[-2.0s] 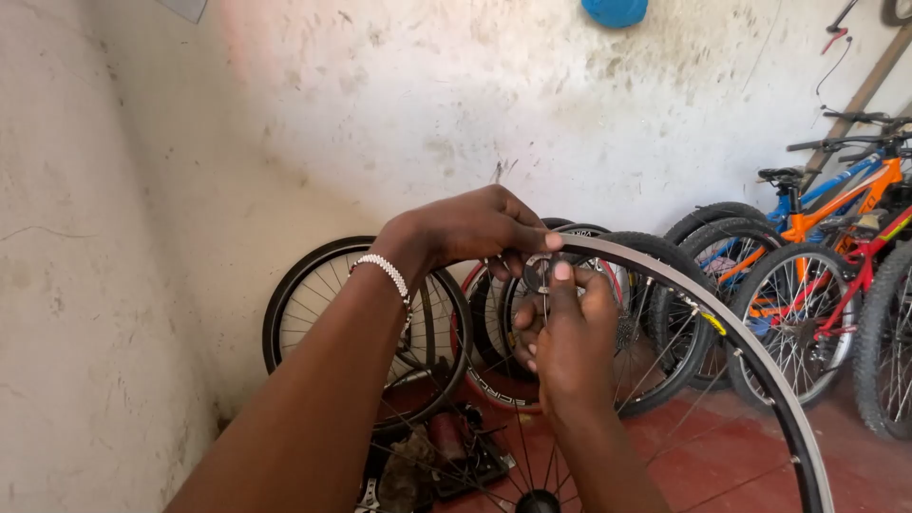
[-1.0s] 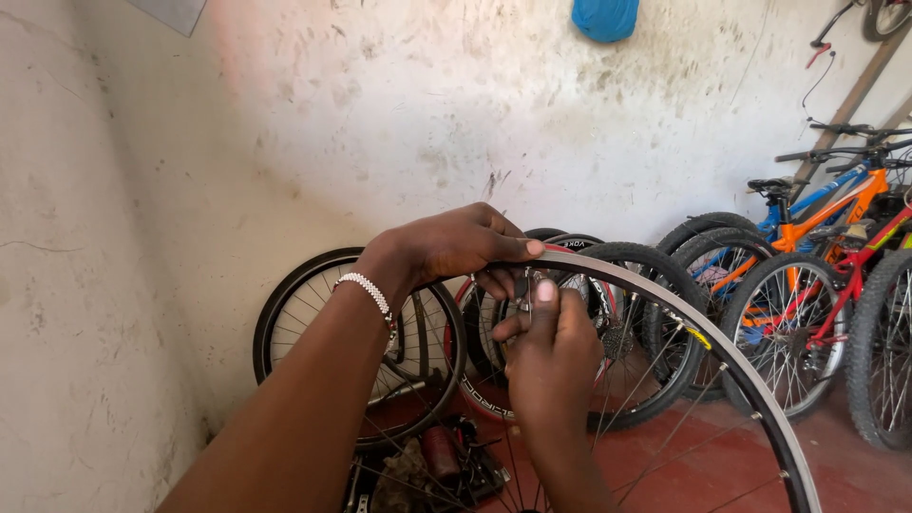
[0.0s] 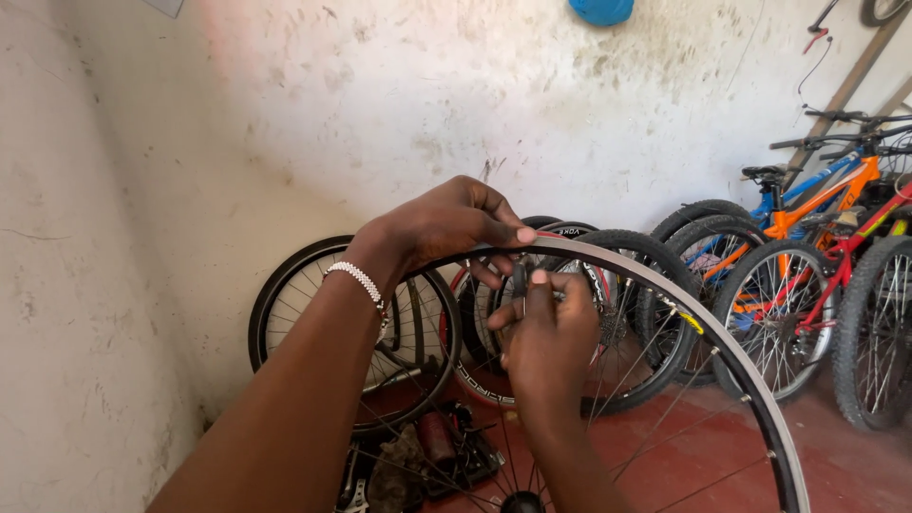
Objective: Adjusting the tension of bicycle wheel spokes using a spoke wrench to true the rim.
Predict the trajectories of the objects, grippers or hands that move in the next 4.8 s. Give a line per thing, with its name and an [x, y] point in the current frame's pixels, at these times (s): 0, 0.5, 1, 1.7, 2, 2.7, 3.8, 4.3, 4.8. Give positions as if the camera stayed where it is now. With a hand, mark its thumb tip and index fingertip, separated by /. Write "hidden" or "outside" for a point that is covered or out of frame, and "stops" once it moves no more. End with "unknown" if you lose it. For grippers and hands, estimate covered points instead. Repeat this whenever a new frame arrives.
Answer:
right hand: [544, 273]/[529, 288] [495, 284]/[543, 282] [540, 277]/[510, 304] [500, 285]/[532, 292] [541, 279]/[507, 309] [484, 280]/[500, 309] [545, 281]/[540, 286] [490, 291]/[535, 284] [513, 286]/[506, 286]

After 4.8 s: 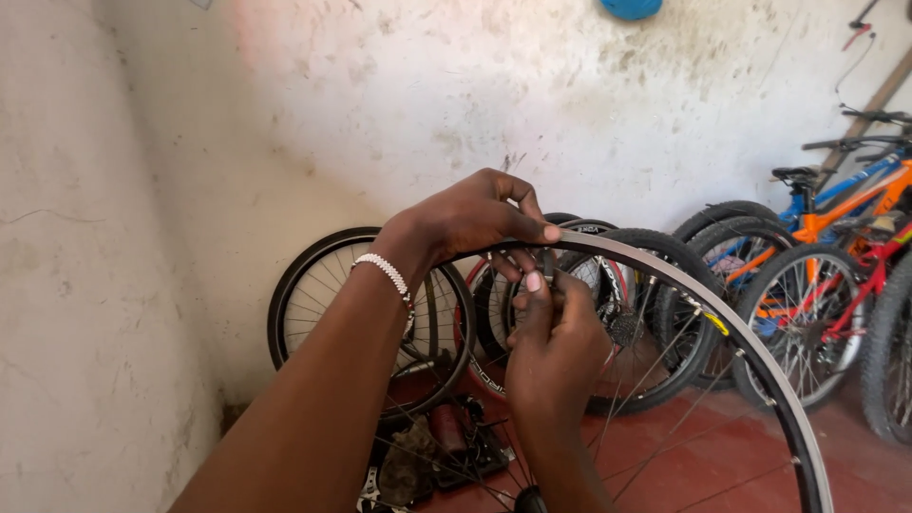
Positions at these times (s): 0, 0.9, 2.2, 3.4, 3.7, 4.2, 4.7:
round black and silver spoke wrench: [549, 268] [548, 268] [553, 265] [582, 278] [632, 277] [625, 271] [582, 261]
tireless spoked bicycle wheel with silver and black rim: [533, 502] [538, 496] [548, 496] [552, 495] [550, 495] [562, 497] [581, 492]
left hand: [559, 238]/[535, 237] [564, 235]/[538, 234] [568, 231]/[545, 234] [564, 242]/[549, 236] [560, 252]/[549, 231] [566, 252]/[547, 231] [539, 214]/[503, 227]
right hand: [543, 278]/[534, 279] [560, 279]/[571, 281] [535, 265]/[556, 273] [603, 270]/[557, 278] [650, 282]/[608, 281] [620, 268]/[642, 259] [600, 264]/[550, 283]

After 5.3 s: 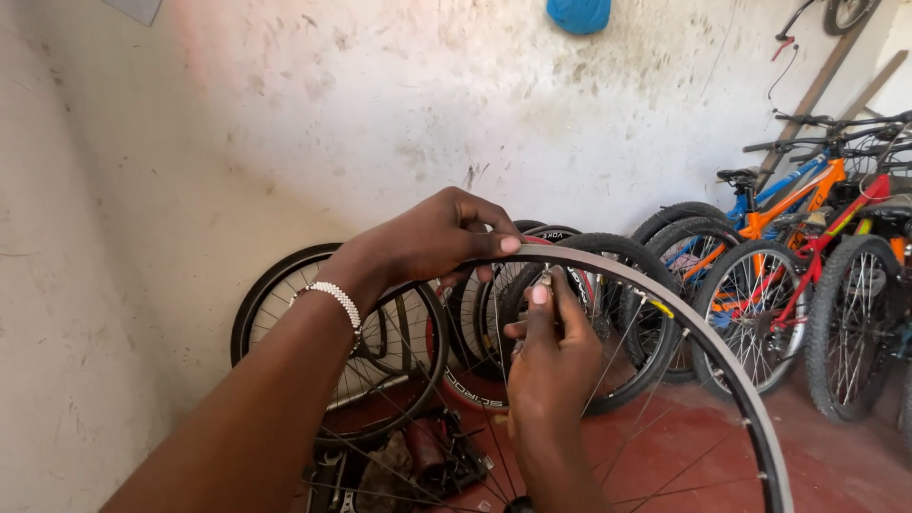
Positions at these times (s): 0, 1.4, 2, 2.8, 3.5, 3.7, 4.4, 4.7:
round black and silver spoke wrench: [546, 282] [567, 290] [566, 289] [553, 288] stops
tireless spoked bicycle wheel with silver and black rim: [522, 506] outside outside outside outside stops
left hand: [518, 246]/[518, 261] [574, 236]/[559, 260] [575, 238]/[557, 263] [558, 240]/[542, 268] [569, 276]/[526, 263] [589, 272]/[521, 274] [579, 248]/[528, 269] [574, 250]/[520, 286]
right hand: [541, 290]/[557, 269] [566, 291]/[555, 299] [540, 291]/[587, 277] [542, 288]/[551, 304] [522, 304]/[578, 292] [537, 299]/[567, 299] [518, 303]/[573, 303] [537, 304]/[551, 298]

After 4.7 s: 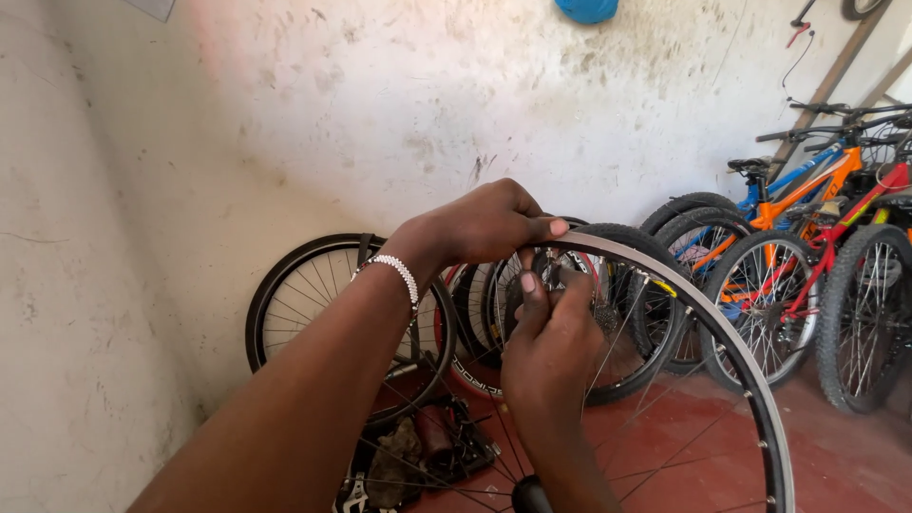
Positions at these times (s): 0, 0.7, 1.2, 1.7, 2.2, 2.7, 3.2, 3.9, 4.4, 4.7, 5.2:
round black and silver spoke wrench: [547, 269] [564, 282] [541, 280] [498, 271] [449, 272] [426, 272] [408, 289] [392, 276] [399, 278] [396, 283] [400, 285]
tireless spoked bicycle wheel with silver and black rim: [532, 496] [534, 503] [528, 507] outside outside outside outside outside outside stops
left hand: [572, 227]/[520, 262] [553, 251]/[543, 253] [559, 253]/[545, 255] [524, 251]/[486, 252] [483, 237]/[405, 229] [464, 237]/[389, 239] [438, 252]/[366, 250] [404, 229]/[370, 278] [415, 231]/[381, 273] [417, 230]/[358, 278] [419, 232]/[373, 280]
right hand: [536, 279]/[550, 275] [570, 281]/[562, 279] [521, 280]/[564, 279] [477, 274]/[513, 268] [422, 274]/[466, 268] [410, 276]/[450, 266] [381, 284]/[422, 287] [403, 288]/[389, 305] [422, 280]/[391, 305] [370, 295]/[420, 283] [379, 293]/[404, 292]

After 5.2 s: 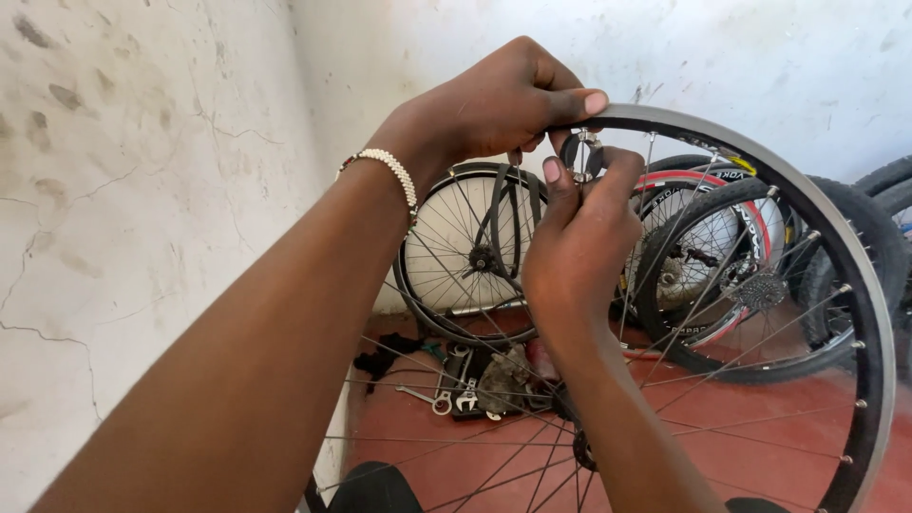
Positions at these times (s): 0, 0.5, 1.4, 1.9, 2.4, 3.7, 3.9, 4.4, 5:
round black and silver spoke wrench: [583, 155] [574, 157] [585, 163] [588, 161] [599, 140] [702, 137] [673, 160] [660, 167] [665, 161]
tireless spoked bicycle wheel with silver and black rim: [576, 423] [571, 421] [586, 416] [584, 419] [577, 385] [588, 386] [593, 392] stops
left hand: [611, 103]/[557, 150] [604, 117]/[575, 152] [613, 137]/[581, 159] [600, 143]/[588, 151] [621, 100]/[624, 104] [608, 107]/[630, 99] stops
right hand: [563, 160]/[585, 164] [596, 158]/[596, 161] [597, 158]/[590, 174] [559, 163]/[608, 155] [623, 148]/[633, 130] [710, 134]/[689, 137] [677, 158]/[654, 165] [675, 165]/[650, 160] [659, 150]/[663, 147]

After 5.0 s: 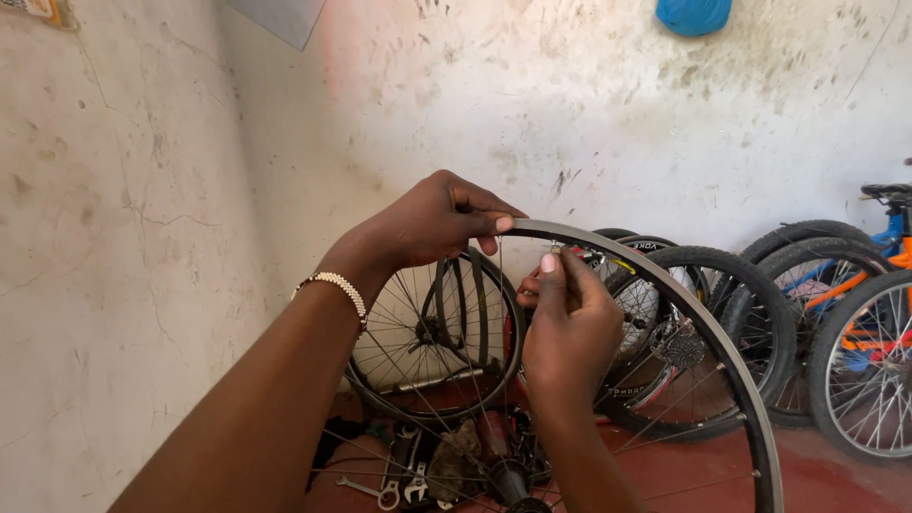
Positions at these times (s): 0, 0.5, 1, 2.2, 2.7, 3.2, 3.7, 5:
round black and silver spoke wrench: [559, 265] [552, 265] [546, 264] [540, 270] [533, 271] [530, 273] [529, 274] [534, 260]
left hand: [509, 228]/[525, 221] [501, 228]/[518, 216] [500, 236]/[516, 220] [492, 241]/[507, 225] [487, 242]/[498, 226] [483, 245]/[493, 230] [481, 244]/[490, 229] [541, 218]/[528, 253]
right hand: [552, 258]/[558, 252] [582, 258]/[539, 263] [558, 244]/[535, 261] [553, 257]/[508, 290] [548, 258]/[564, 265] [513, 267]/[567, 261] [543, 265]/[521, 279] [521, 266]/[535, 271]

